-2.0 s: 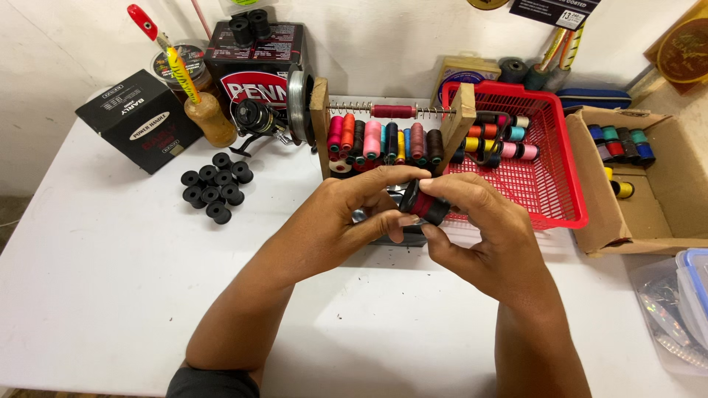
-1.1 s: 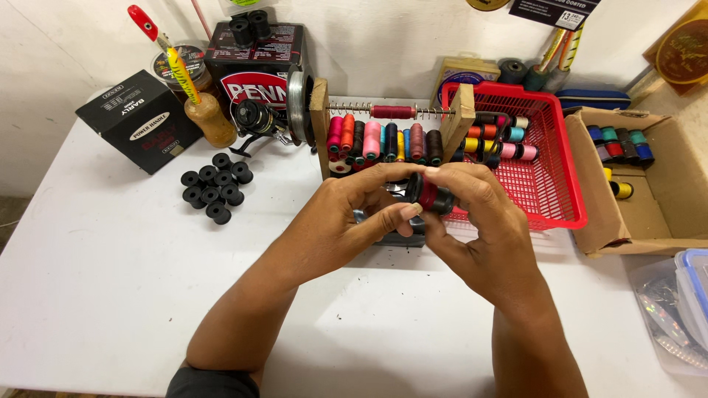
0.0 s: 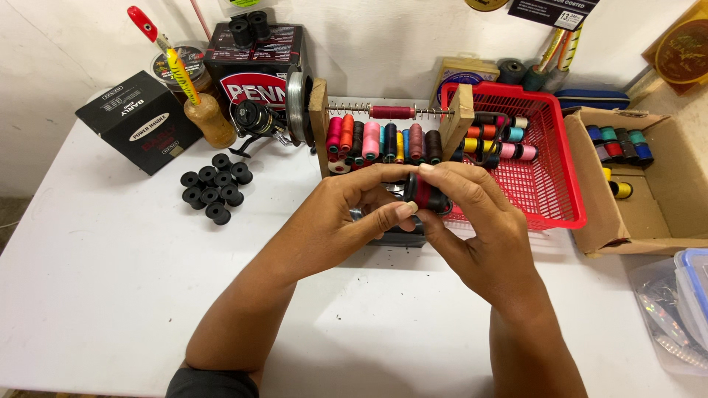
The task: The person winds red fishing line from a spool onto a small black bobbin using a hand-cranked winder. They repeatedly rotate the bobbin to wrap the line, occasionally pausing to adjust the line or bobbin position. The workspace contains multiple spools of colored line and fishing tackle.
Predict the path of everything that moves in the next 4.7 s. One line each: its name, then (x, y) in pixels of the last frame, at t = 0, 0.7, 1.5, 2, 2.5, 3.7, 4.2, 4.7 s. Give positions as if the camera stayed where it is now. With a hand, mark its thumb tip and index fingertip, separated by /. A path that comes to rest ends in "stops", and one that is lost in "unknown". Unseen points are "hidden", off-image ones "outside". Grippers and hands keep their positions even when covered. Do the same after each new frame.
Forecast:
right hand: (422, 206)/(426, 171) (416, 205)/(425, 182) (427, 209)/(429, 177) (435, 211)/(431, 178) (433, 209)/(426, 189) (427, 210)/(431, 176) (427, 211)/(425, 184) (431, 207)/(417, 183)

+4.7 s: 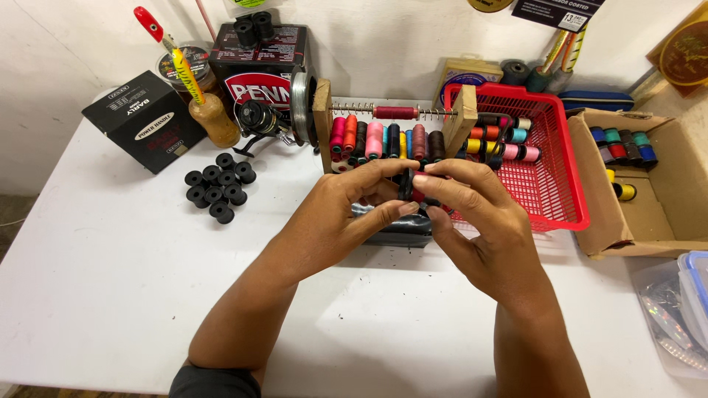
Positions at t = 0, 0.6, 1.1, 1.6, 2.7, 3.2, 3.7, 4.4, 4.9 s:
right hand: (434, 207)/(421, 183) (430, 210)/(422, 184) (432, 204)/(432, 173) (433, 209)/(445, 169) (432, 209)/(442, 172) (429, 205)/(425, 182) (430, 209)/(438, 172) (423, 212)/(424, 187) (424, 212)/(429, 184)

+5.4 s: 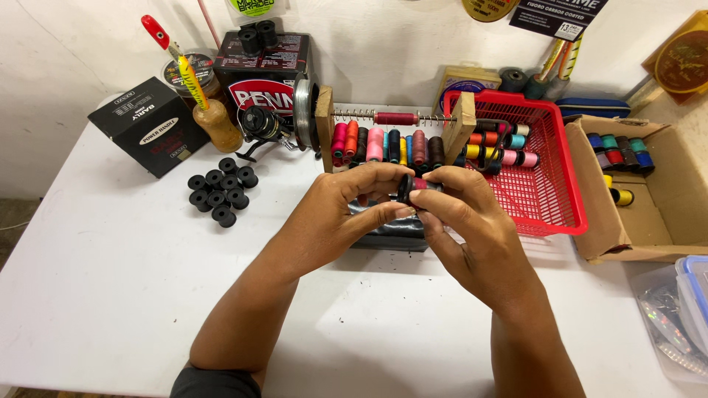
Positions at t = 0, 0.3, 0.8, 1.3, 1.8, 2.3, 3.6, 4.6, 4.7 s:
black bobbin wound with red thread: (417, 190) (418, 190) (425, 196) (455, 190) (466, 165) (407, 234) (413, 233) (481, 177) (456, 187)
left hand: (407, 211)/(413, 172) (407, 212)/(413, 173) (407, 216)/(423, 169) (410, 213)/(416, 188) (393, 254)/(393, 251) (372, 180)/(369, 183) (363, 187)/(367, 185) (416, 309)/(409, 281) (405, 283)/(395, 270)
right hand: (426, 213)/(417, 195) (427, 213)/(416, 198) (426, 216)/(443, 176) (453, 213)/(478, 183) (469, 181)/(476, 156) (413, 253)/(407, 225) (423, 249)/(421, 226) (497, 179)/(502, 166) (467, 195)/(470, 175)

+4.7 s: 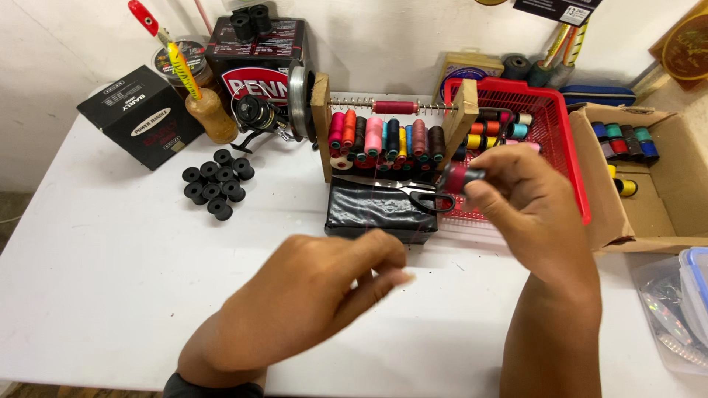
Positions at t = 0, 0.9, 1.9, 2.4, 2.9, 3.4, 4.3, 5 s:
black bobbin wound with red thread: (459, 179) (529, 271) (409, 239) (436, 246) (529, 173) (426, 195) (560, 232) (415, 216)
left hand: (406, 281)/(395, 267) (407, 206)/(397, 210) (377, 187)/(372, 185) (398, 186)/(389, 191) (408, 275)/(414, 249) (383, 256)/(380, 255) (416, 238)/(417, 238) (375, 231)/(371, 230)
right hand: (470, 187)/(473, 166) (568, 299)/(559, 246) (418, 260)/(418, 234) (455, 267)/(452, 244) (551, 194)/(568, 161) (434, 210)/(440, 188) (596, 256)/(599, 214) (426, 233)/(426, 208)

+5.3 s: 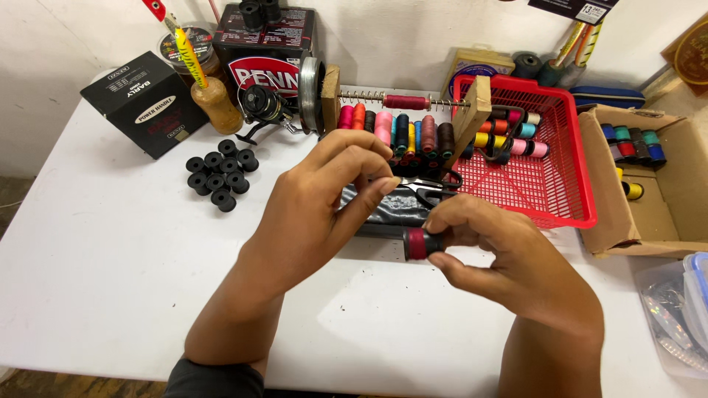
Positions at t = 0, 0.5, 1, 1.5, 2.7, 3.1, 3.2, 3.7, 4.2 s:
black bobbin wound with red thread: (420, 243) (548, 223) (474, 170) (417, 225) (495, 162) (438, 195) (425, 213) (432, 247) (556, 188)
left hand: (390, 181)/(384, 180) (438, 236)/(435, 228) (413, 289)/(404, 278) (375, 181)/(375, 183) (414, 281)/(415, 268) (395, 237)/(388, 236) (388, 211)/(383, 207) (397, 173)/(394, 171) (428, 264)/(432, 223)
right hand: (432, 263)/(431, 235) (590, 247)/(585, 205) (488, 178)/(495, 161) (428, 243)/(427, 218) (512, 170)/(522, 155) (447, 211)/(454, 188) (435, 232)/(438, 204) (444, 269)/(444, 241) (588, 207)/(601, 178)

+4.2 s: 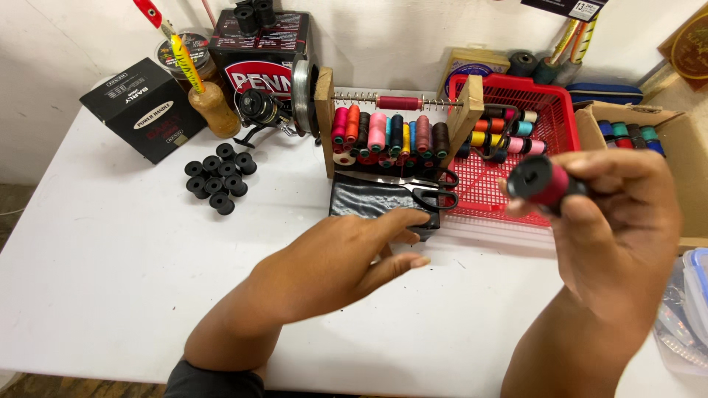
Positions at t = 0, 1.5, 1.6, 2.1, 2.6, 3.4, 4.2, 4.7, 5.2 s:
black bobbin wound with red thread: (544, 185) (516, 241) (532, 206) (447, 188) (412, 234) (523, 156) (412, 221) (459, 258) (513, 162)
left hand: (419, 263)/(423, 222) (427, 224)/(421, 221) (425, 239)/(423, 239) (403, 262)/(396, 260) (375, 179)/(373, 178) (414, 261)/(411, 225) (361, 182)/(359, 185) (407, 186)/(403, 189) (421, 293)/(430, 249)
right hand: (575, 203)/(589, 174) (558, 265)/(558, 222) (567, 228)/(572, 191) (459, 203)/(467, 182) (422, 252)/(421, 230) (539, 170)/(555, 152) (422, 242)/(419, 214) (475, 288)/(480, 249) (531, 178)/(549, 157)

